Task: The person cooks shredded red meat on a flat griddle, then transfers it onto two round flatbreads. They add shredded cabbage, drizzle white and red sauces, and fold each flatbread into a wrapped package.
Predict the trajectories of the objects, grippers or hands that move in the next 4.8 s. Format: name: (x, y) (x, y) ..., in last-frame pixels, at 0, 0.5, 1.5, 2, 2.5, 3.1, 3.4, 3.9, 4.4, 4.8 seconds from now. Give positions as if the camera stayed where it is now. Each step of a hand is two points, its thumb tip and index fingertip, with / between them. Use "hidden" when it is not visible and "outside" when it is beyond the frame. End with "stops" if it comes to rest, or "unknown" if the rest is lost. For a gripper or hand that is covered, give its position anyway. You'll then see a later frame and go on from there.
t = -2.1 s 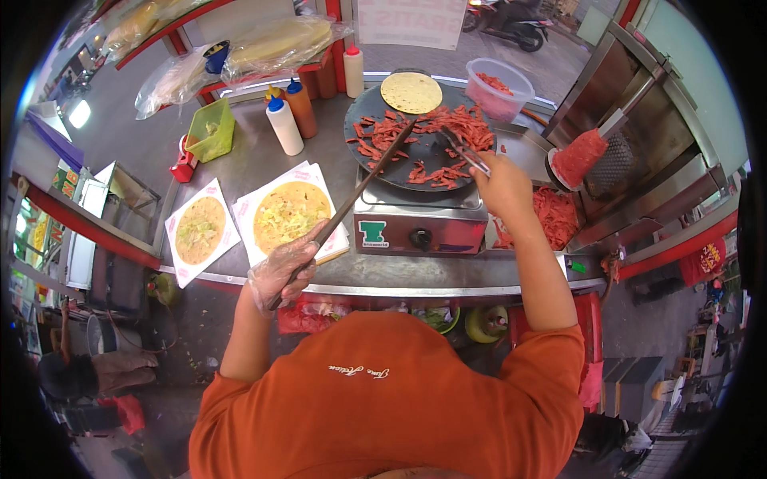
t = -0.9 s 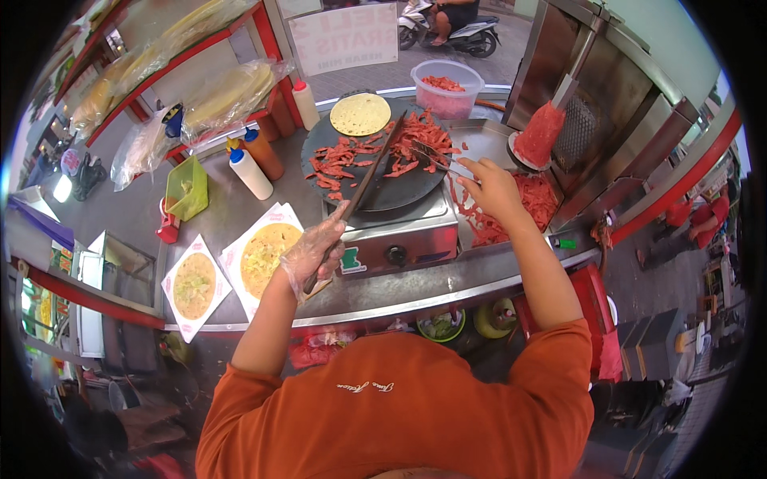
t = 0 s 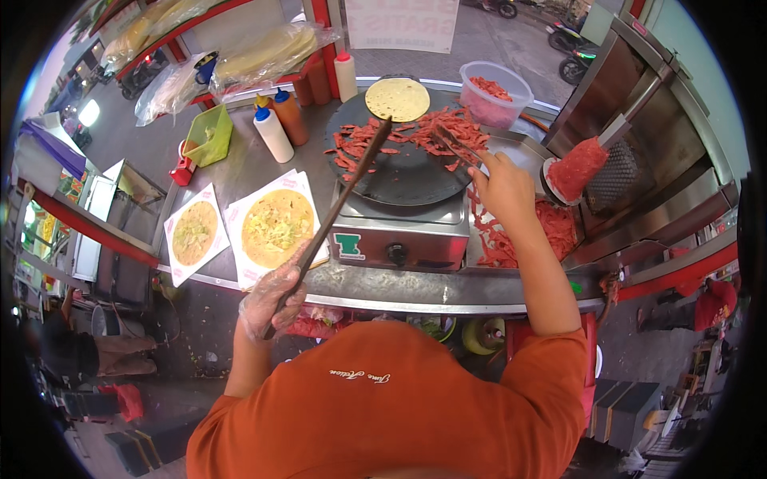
long wooden spatula: (333, 216) (310, 221) (291, 220) (299, 214) (366, 188) (363, 215) (363, 227) (344, 194) (367, 201) (343, 199)
metal tongs: (460, 148) (430, 144) (441, 174) (498, 198) (489, 146) (448, 136) (476, 142) (484, 124) (458, 135) (496, 164)
batch of shredded red meat: (448, 132) (440, 130) (436, 134) (436, 134) (435, 141) (417, 154) (422, 150) (422, 152) (425, 161) (425, 147)
left hand: (293, 270)/(307, 246) (272, 266)/(291, 245) (251, 269)/(274, 247) (254, 265)/(277, 241) (339, 214)/(350, 196) (334, 268)/(341, 242) (335, 283)/(343, 258) (317, 239)/(326, 216) (340, 233)/(354, 214) (309, 233)/(327, 214)
right hand: (473, 170)/(481, 154) (450, 166)/(453, 152) (471, 187)/(462, 182) (517, 216)/(514, 198) (495, 164)/(502, 157) (472, 146)/(477, 143) (503, 157)/(497, 134) (497, 145)/(502, 131) (480, 140)/(492, 155) (485, 198)/(493, 170)

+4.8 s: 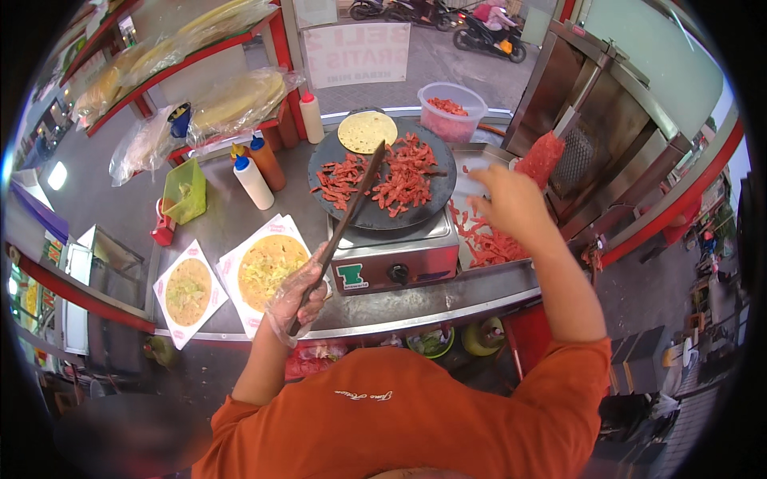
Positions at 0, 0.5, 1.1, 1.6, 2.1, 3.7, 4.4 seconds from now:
long wooden spatula: (340, 231) (340, 215) (356, 219) (377, 218) (392, 199) (335, 251) (331, 244)
metal tongs: (472, 174) (430, 133) (446, 147) (438, 179) (483, 159) (457, 185) (447, 151)
small round flatbread: (367, 132) (367, 132) (367, 132) (367, 132) (400, 135) (374, 140) (374, 140)
batch of shredded red meat: (405, 175) (405, 175) (421, 164) (432, 161) (468, 173) (461, 175) (461, 175)
left hand: (317, 268)/(326, 248) (319, 249)/(325, 232) (336, 256)/(337, 235) (368, 251)/(358, 231) (388, 226)/(375, 207) (325, 308)/(320, 284) (306, 301)/(308, 277)
right hand: (468, 205)/(470, 179) (442, 149)/(449, 139) (458, 161)/(470, 153) (451, 199)/(456, 183) (486, 173)/(492, 170) (476, 202)/(479, 185) (461, 164)/(471, 153)

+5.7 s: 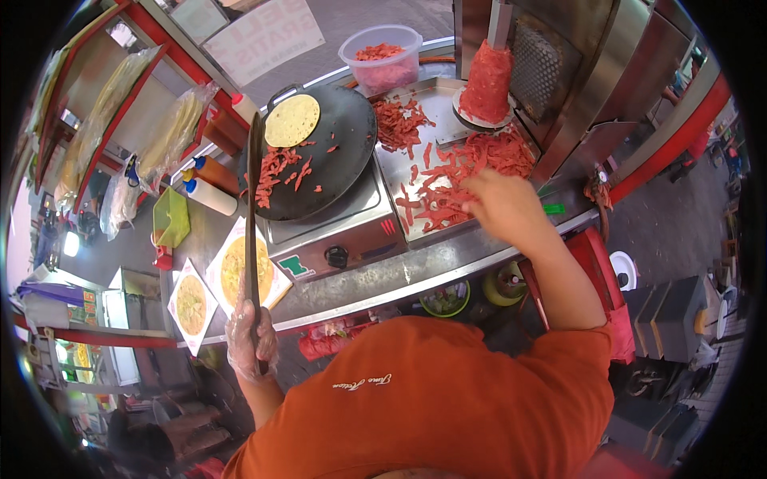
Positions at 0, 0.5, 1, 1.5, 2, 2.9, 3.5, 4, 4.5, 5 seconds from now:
long wooden spatula: (252, 234) (258, 226) (247, 239) (238, 254) (238, 251) (236, 251) (253, 272) (246, 255) (239, 244) (224, 255)
metal tongs: (461, 192) (436, 144) (461, 169) (408, 118) (302, 76) (310, 126) (322, 143) (323, 158) (316, 171) (295, 173)
small round flatbread: (291, 121) (291, 121) (291, 121) (291, 121) (277, 89) (295, 111) stops
left hand: (245, 303)/(246, 278) (252, 293)/(252, 267) (245, 304)/(244, 278) (238, 297)/(238, 276) (234, 306)/(242, 281) (226, 290)/(238, 267) (239, 315)/(255, 290) (235, 302)/(247, 278) (230, 295)/(240, 269) (215, 310)/(227, 284)
right hand: (469, 204)/(468, 188) (452, 153)/(456, 148) (475, 179)/(477, 170) (435, 130)/(438, 139) (319, 83)/(324, 73) (321, 140)/(341, 133) (333, 163)/(345, 146) (340, 171)/(352, 153) (329, 180)/(342, 164) (313, 182)/(322, 167)

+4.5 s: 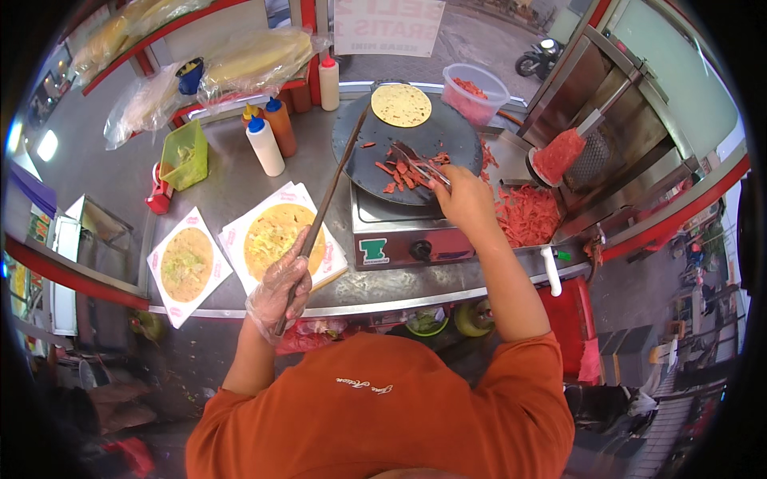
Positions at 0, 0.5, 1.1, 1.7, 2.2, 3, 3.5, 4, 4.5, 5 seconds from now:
long wooden spatula: (325, 210) (303, 216) (341, 229) (336, 230) (353, 232) (361, 247) (351, 236) (346, 232) (360, 240) (358, 231)
metal tongs: (422, 168) (403, 162) (459, 187) (429, 168) (485, 128) (429, 179) (474, 145) (428, 164) (458, 174) (453, 168)
left hand: (302, 264)/(305, 237) (277, 278)/(284, 251) (315, 278)/(320, 253) (311, 284)/(314, 259) (336, 290)/(332, 264) (337, 296)/(341, 270) (330, 284)/(335, 259) (329, 287)/(328, 259) (338, 289)/(342, 264) (335, 282)/(338, 256)
right hand: (437, 180)/(447, 171) (423, 177)/(429, 167) (466, 202)/(476, 199) (445, 195)/(444, 178) (497, 146)/(495, 139) (448, 206)/(444, 186) (484, 168)/(482, 151) (447, 182)/(449, 167) (471, 192)/(473, 179) (472, 180)/(476, 170)

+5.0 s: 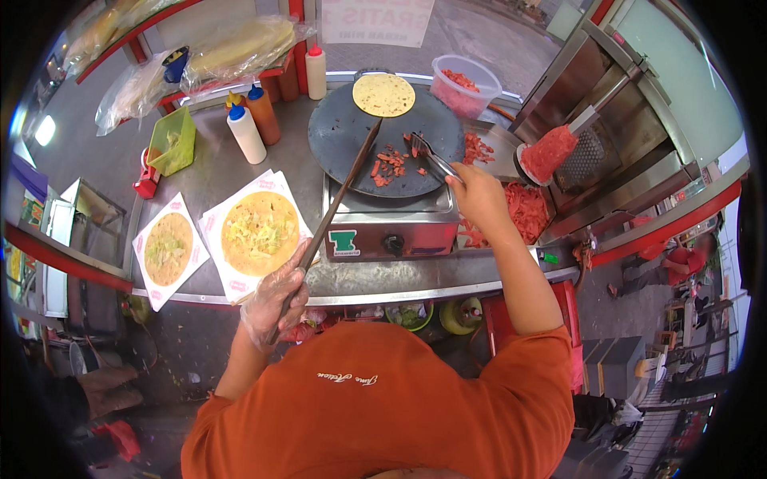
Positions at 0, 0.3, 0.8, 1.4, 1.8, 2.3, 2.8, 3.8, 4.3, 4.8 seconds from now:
long wooden spatula: (327, 220) (316, 224) (313, 213) (327, 239) (295, 223) (320, 237) (309, 212) (316, 214) (325, 218) (323, 221)
metal tongs: (435, 160) (503, 138) (449, 157) (412, 182) (428, 173) (441, 162) (436, 161) (487, 144) (455, 142) (456, 136)
left hand: (299, 271)/(307, 245) (293, 277)/(297, 250) (289, 267)/(291, 242) (298, 292)/(308, 267) (266, 273)/(280, 251) (292, 280)/(305, 257) (284, 265)/(294, 239) (284, 263)/(296, 241) (300, 270)/(305, 244) (298, 270)/(305, 245)
right hand: (454, 174)/(460, 164) (504, 153)/(513, 143) (465, 178)/(472, 164) (426, 205)/(436, 190) (436, 200)/(447, 183) (451, 182)/(460, 171) (451, 184)/(457, 173) (488, 163)/(499, 153) (473, 160)/(482, 147) (464, 153)/(470, 146)

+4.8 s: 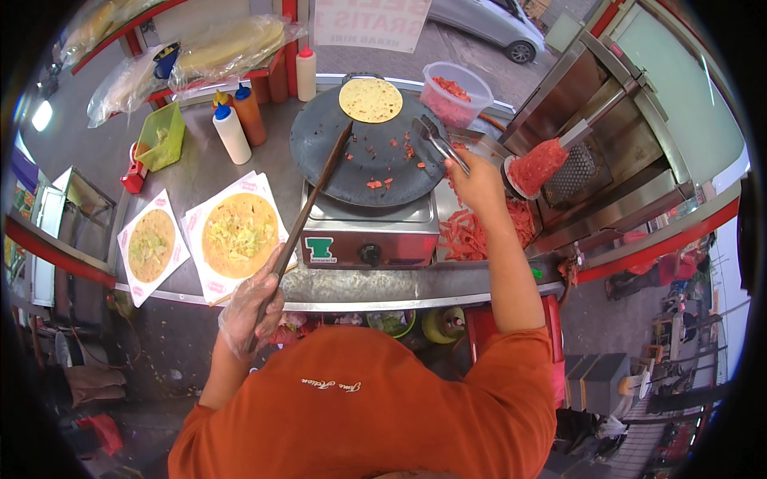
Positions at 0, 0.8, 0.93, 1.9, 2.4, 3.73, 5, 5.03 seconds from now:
long wooden spatula: (298, 228) (277, 226) (284, 221) (291, 234) (274, 225) (267, 190) (180, 222) (182, 221)
metal tongs: (441, 145) (443, 182) (455, 169) (401, 202) (459, 152) (398, 113) (429, 170) (436, 169)
small round flatbread: (370, 99) (370, 99) (370, 99) (370, 99) (370, 99) (378, 102) (376, 143) (375, 139)
left hand: (272, 277)/(281, 250) (247, 272)/(262, 250) (251, 269)/(266, 246) (265, 285)/(272, 258) (246, 275)/(259, 251) (248, 223)/(259, 198) (143, 301)/(160, 267) (143, 300)/(161, 266)
right hand: (449, 163)/(456, 155) (458, 202)/(471, 185) (467, 189)/(479, 175) (421, 223)/(431, 203) (466, 168)/(477, 163) (421, 124)/(422, 120) (446, 183)/(460, 186) (444, 188)/(461, 188)

